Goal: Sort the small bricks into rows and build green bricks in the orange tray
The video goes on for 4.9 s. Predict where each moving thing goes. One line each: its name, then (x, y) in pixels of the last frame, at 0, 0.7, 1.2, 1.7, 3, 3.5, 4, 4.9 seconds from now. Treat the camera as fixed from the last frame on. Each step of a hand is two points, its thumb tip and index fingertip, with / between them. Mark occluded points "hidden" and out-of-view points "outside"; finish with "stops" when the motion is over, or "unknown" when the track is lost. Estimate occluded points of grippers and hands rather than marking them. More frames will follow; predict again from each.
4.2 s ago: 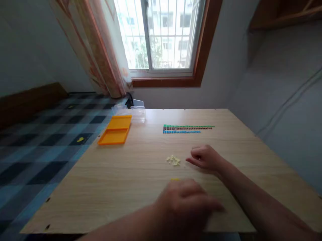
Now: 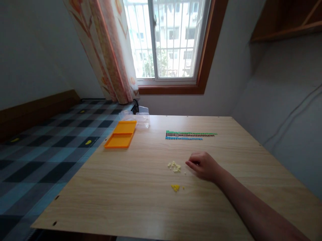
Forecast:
small cream brick: hidden hidden hidden hidden (180, 165) (186, 161) (183, 153) (167, 147)
right hand: (187, 163)/(194, 169) (187, 162)/(194, 169) (187, 163)/(194, 169) (185, 167)/(179, 164) (183, 165)/(181, 168) (185, 163)/(184, 164) (183, 153)/(182, 154) (175, 150)/(172, 152)

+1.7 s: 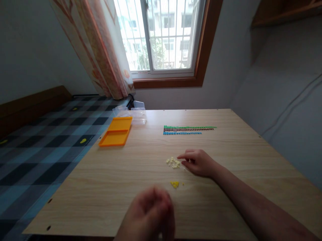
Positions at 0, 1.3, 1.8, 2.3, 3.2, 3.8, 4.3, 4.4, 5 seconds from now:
small cream brick: hidden (180, 161) (185, 156) (182, 148) (165, 143) (164, 139) stops
left hand: (161, 197)/(165, 195) (163, 150)/(161, 152) unknown
right hand: (184, 163)/(177, 160) (182, 161)/(180, 164) (184, 159)/(183, 160) (181, 149)/(180, 150) (173, 146)/(171, 148) stops

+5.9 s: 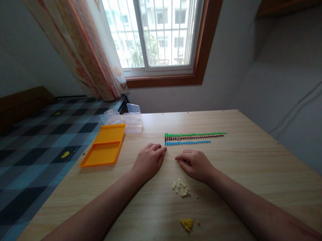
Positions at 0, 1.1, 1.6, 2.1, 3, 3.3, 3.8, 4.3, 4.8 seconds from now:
left hand: (164, 154)/(167, 150) (171, 176)/(161, 178) (174, 177)/(162, 178) (176, 172)/(164, 177) (167, 195)/(162, 184) (161, 189)/(161, 183) (168, 184)/(165, 186) (165, 160)/(161, 183) (166, 170)/(157, 177)
right hand: (179, 161)/(175, 162) (179, 175)/(181, 177) (184, 176)/(186, 176) (187, 184)/(189, 181) (183, 188)/(190, 183) (186, 195)/(190, 184) (194, 205)/(194, 191) (198, 185)/(200, 182) (198, 188)/(198, 185)

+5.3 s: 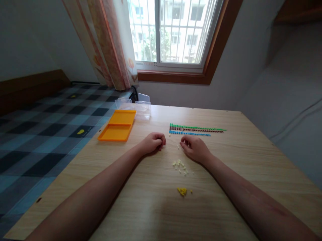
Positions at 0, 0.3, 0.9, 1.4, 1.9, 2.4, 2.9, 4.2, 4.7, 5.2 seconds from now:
small cream brick: (179, 146) (178, 146) (171, 136) stops
left hand: (161, 145)/(163, 145) (160, 142)/(162, 144) (163, 141)/(168, 137) (163, 141)/(169, 137) (163, 141)/(169, 136) (163, 139)/(168, 135) (170, 155)/(163, 156) (169, 157)/(162, 155) (172, 163)/(163, 158) (173, 166)/(163, 159)
right hand: (182, 144)/(182, 146) (182, 148)/(178, 148) (176, 137)/(172, 136) (174, 138)/(170, 137) (174, 138)/(170, 136) (176, 136)/(172, 136) (180, 148)/(178, 149) (190, 157)/(188, 160) (190, 155)/(186, 156) (189, 155)/(186, 158)

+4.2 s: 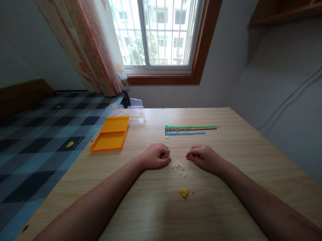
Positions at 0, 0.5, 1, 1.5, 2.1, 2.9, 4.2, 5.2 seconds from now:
small cream brick: hidden (185, 156) (184, 157) (184, 156) (183, 157) (176, 148) (169, 137) (169, 138)
left hand: (168, 160)/(161, 160) (171, 166)/(162, 162) (172, 169)/(162, 163) (173, 160)/(179, 161) (165, 152)/(172, 156) (153, 137)/(157, 138) (162, 144)/(165, 138) (157, 141)/(162, 140)
right hand: (188, 158)/(187, 160) (188, 156)/(184, 157) (187, 156)/(184, 159) (189, 156)/(186, 158) (188, 158)/(184, 160) (179, 148)/(178, 150) (171, 140)/(168, 140) (172, 139)/(169, 140)

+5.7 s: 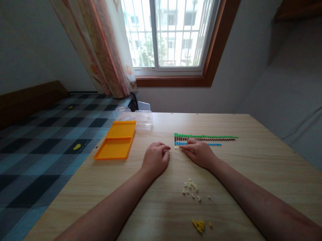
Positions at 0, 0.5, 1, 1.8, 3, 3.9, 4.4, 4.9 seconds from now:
small cream brick: hidden hidden hidden hidden (192, 183) (186, 167) stops
left hand: (167, 151)/(171, 150) (166, 151)/(170, 150) (183, 180)/(182, 180) (185, 181)/(180, 177) (190, 186)/(192, 186) (182, 168)/(184, 170) (182, 172)/(184, 172) (183, 171)/(185, 172)
right hand: (183, 150)/(179, 149) (184, 148)/(180, 147) (195, 178)/(200, 174) (193, 183)/(199, 178) (191, 170)/(188, 171) (196, 162)/(191, 162) (200, 176)/(193, 176) (201, 185)/(194, 186)

